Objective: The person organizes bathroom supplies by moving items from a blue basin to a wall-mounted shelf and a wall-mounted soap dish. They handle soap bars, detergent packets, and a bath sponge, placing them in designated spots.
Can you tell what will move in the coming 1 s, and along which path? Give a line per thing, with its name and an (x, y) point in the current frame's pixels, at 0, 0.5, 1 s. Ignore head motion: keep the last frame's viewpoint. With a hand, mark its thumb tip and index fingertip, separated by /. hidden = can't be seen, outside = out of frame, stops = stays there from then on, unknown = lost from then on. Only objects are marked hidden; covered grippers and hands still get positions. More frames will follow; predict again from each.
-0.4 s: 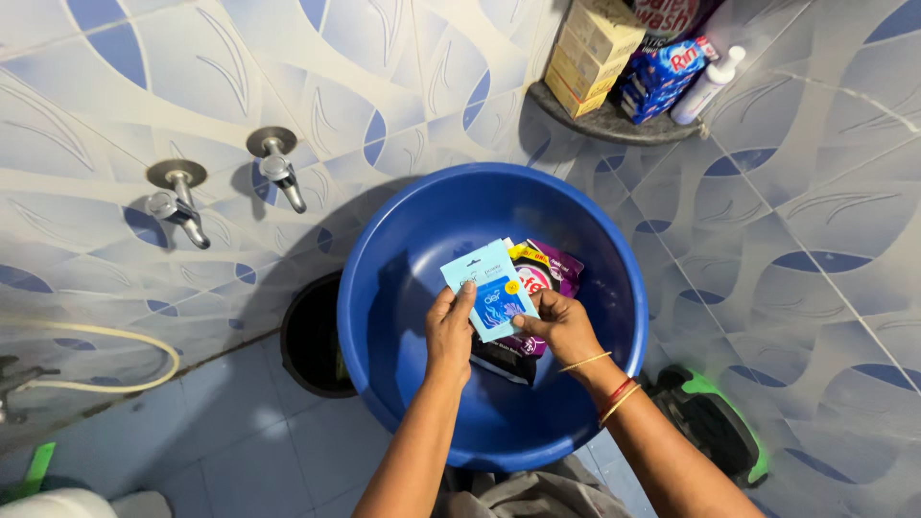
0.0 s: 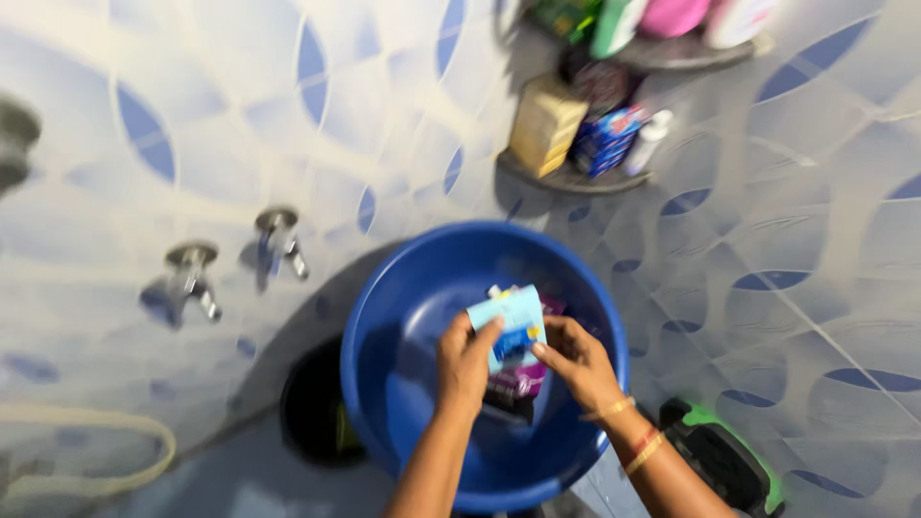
light blue air freshener packet: (509, 325) (678, 417) outside
left hand: (498, 327)/(497, 317) (688, 422)/(676, 411) outside
right hand: (538, 351)/(537, 333) (684, 420)/(686, 418) outside

